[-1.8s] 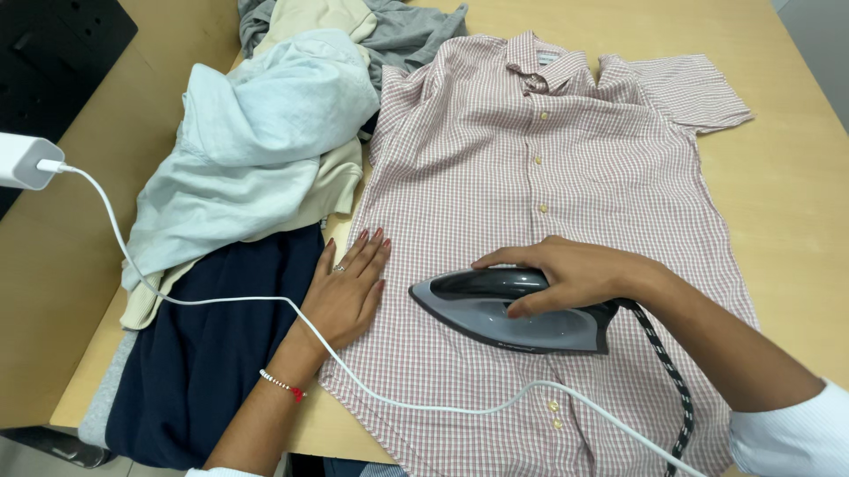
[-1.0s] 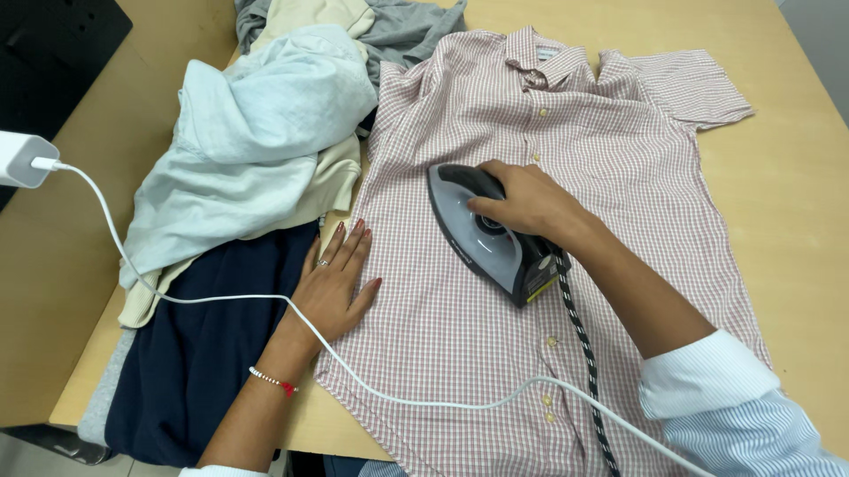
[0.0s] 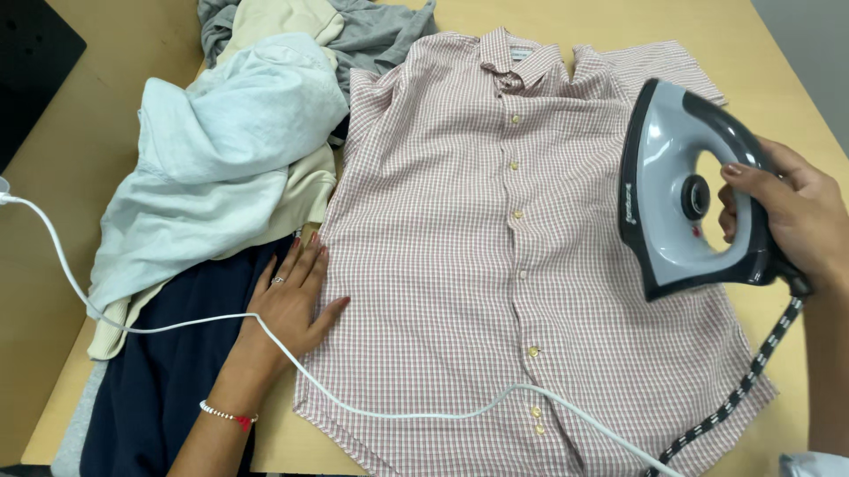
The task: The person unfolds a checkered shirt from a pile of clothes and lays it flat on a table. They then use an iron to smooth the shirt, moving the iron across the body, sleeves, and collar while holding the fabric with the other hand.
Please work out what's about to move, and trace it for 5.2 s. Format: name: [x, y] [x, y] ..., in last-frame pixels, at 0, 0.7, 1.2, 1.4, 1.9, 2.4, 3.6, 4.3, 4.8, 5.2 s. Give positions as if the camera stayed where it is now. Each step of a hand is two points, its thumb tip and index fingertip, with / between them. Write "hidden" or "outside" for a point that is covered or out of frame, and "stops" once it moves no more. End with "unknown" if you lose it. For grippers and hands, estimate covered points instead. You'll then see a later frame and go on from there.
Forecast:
grey and black iron: [700, 196] [799, 266] [804, 271] [804, 271] [804, 271] [804, 271] [798, 257] [624, 275] [629, 245] [619, 227]
pink checkered shirt: [524, 249] [524, 245] [512, 246] [514, 251] [528, 310] stops
left hand: [344, 298]/[319, 251] [336, 222]/[322, 220] [337, 210]/[324, 212] [327, 205]/[324, 200] [308, 333]/[303, 327] [413, 257]/[371, 205] [508, 277]/[496, 225] [530, 334]/[526, 276] stops
right hand: [730, 176]/[729, 159] [802, 243]/[806, 247] [678, 207]/[717, 176] [697, 214]/[698, 183] [771, 381]/[751, 363] [598, 276]/[623, 227] [787, 252]/[806, 193] [614, 257]/[602, 211] [626, 210]/[625, 169] [612, 194]/[615, 155]

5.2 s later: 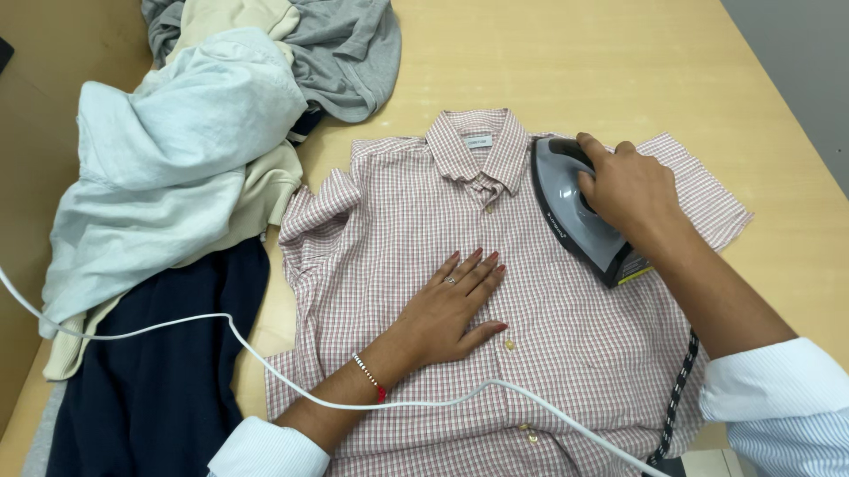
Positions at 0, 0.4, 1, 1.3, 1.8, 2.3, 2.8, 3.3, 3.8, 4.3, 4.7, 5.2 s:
grey and black iron: [589, 212] [596, 246] [614, 243] [668, 224] [683, 287] [605, 317] [624, 316] [583, 262] [452, 252] [430, 240] [419, 228] [429, 202]
left hand: [504, 327]/[499, 270] [503, 328]/[498, 270] [499, 329]/[499, 273] [500, 331]/[498, 274] [498, 332]/[493, 271] [496, 331]/[486, 265] [496, 331]/[487, 264] [486, 318]/[479, 256] [351, 257]/[326, 212] [349, 262]/[293, 205] [355, 264]/[279, 217] [339, 177]/[340, 151]
right hand: [581, 179]/[582, 139] [588, 215]/[585, 171] [618, 227]/[599, 185] [687, 217]/[678, 161] [694, 285]/[665, 236] [618, 319]/[578, 277] [637, 310]/[597, 266] [575, 241]/[566, 195] [428, 226]/[421, 184] [406, 218]/[391, 179] [391, 204]/[386, 162] [402, 157]/[414, 136]

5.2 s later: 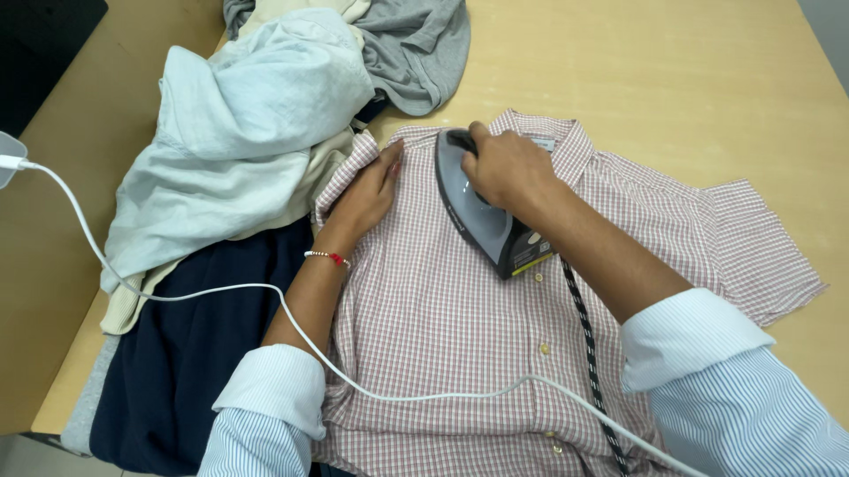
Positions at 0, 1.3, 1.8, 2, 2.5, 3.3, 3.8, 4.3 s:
grey and black iron: [488, 205] [502, 272] [475, 300] [471, 295] [473, 295] [496, 227] [496, 215] [668, 275]
left hand: [397, 168]/[402, 143] [387, 234]/[403, 202] [362, 272]/[378, 239] [362, 271]/[377, 238] [360, 273]/[376, 239] [414, 227]/[414, 187] [413, 224]/[406, 188] [423, 241]/[416, 203]
right hand: [467, 157]/[480, 138] [475, 236]/[474, 200] [455, 287]/[426, 254] [451, 293]/[421, 257] [456, 289]/[425, 251] [469, 179]/[474, 151] [472, 167]/[480, 146] [639, 229]/[652, 198]

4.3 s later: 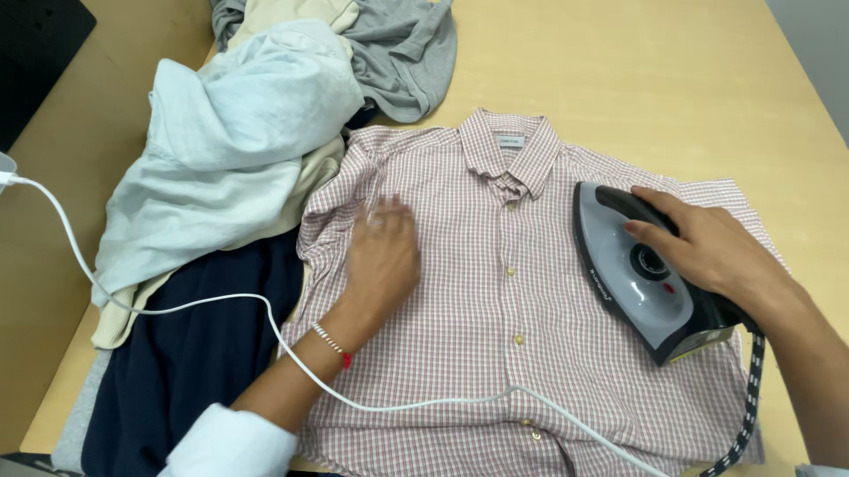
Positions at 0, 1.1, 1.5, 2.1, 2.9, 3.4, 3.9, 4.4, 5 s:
grey and black iron: [650, 272] [627, 241] [625, 260] [710, 293] [775, 346] [759, 344] [759, 344] [779, 335] [601, 232]
pink checkered shirt: [517, 297] [516, 305] [498, 302] [468, 289] [448, 288] stops
left hand: [415, 246]/[407, 209] [509, 248]/[499, 209] [485, 242]/[477, 206] [432, 233]/[434, 199] [534, 181]/[506, 166] [499, 163]/[482, 177] [509, 200]/[477, 155] [537, 263]/[514, 202] [533, 270]/[496, 197]
right hand: [623, 228]/[636, 198] [608, 193]/[618, 184] [596, 217]/[606, 195] [698, 254]/[713, 218] [741, 286]/[783, 261] [598, 202]/[635, 203] [686, 233]/[755, 216] [769, 305]/[789, 257] [583, 215]/[576, 172]

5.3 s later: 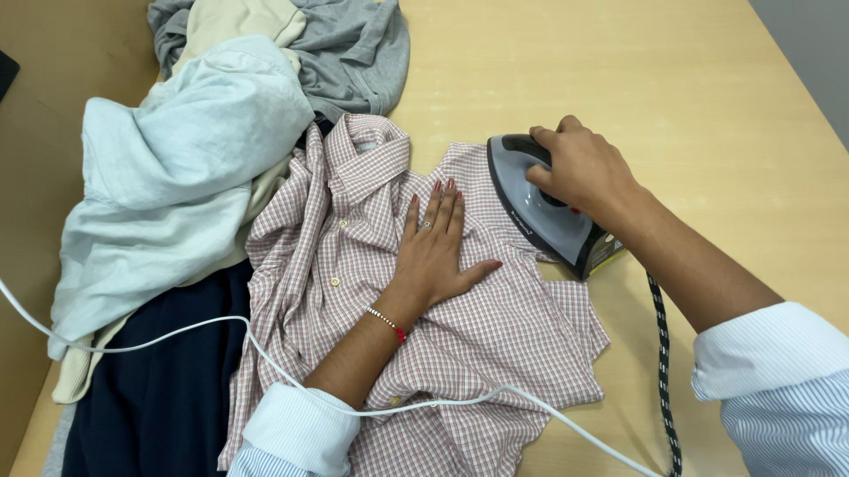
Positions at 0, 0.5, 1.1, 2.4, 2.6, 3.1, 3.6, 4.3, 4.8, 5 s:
grey and black iron: [553, 205] [601, 215] [597, 229] [759, 231] [783, 238] [632, 215] [463, 238] [510, 214] [553, 234] [484, 250]
pink checkered shirt: [414, 299] [414, 299] [414, 299] [478, 292] [546, 300] [541, 300] [534, 304] [534, 305] [570, 319] [547, 330]
left hand: [498, 264]/[455, 196] [496, 265]/[454, 196] [494, 264]/[452, 195] [622, 269]/[584, 193] [706, 303]/[688, 227] [360, 160]/[335, 148] [294, 193]/[289, 174] [492, 287]/[473, 239] [569, 337]/[564, 284] [569, 363]/[576, 312]
right hand: [538, 177]/[537, 136] [586, 182]/[591, 143] [584, 208]/[582, 161] [754, 193]/[762, 148] [792, 203]/[796, 155] [638, 184]/[646, 133] [451, 201]/[439, 160] [493, 184]/[489, 144] [546, 204]/[536, 161] [491, 243]/[449, 196]

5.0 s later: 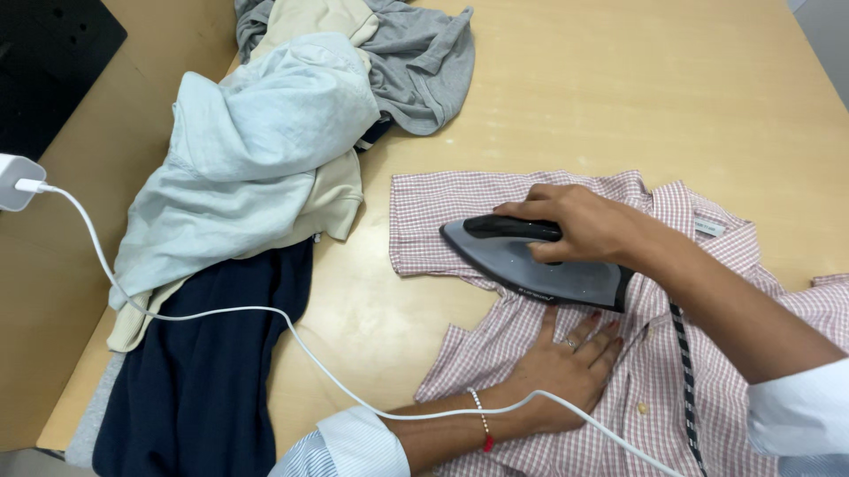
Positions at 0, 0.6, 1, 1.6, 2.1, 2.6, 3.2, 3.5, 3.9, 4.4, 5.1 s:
grey and black iron: [541, 260] [504, 251] [491, 233] [511, 240] [569, 240] [542, 269] [523, 266] [514, 265] [519, 259] [518, 274] [523, 246]
pink checkered shirt: [629, 342] [629, 342] [629, 342] [629, 342] [629, 342] [629, 342] [598, 343] stops
left hand: [599, 388]/[612, 338] [411, 272]/[407, 267] [400, 281]/[399, 271] [443, 233]/[433, 193] [435, 228]/[424, 190] [427, 216]/[420, 181] [396, 252]/[379, 257] [400, 223]/[387, 224] [393, 215]/[384, 212] [386, 238]/[374, 226] [375, 251]/[373, 229]
right hand: [539, 256]/[503, 206] [501, 243]/[463, 201] [477, 213]/[464, 172] [498, 211]/[493, 171] [556, 215]/[549, 178] [540, 265]/[497, 222] [521, 257]/[485, 216] [517, 259]/[473, 218] [520, 252]/[485, 209] [519, 269]/[475, 230] [521, 228]/[503, 187]

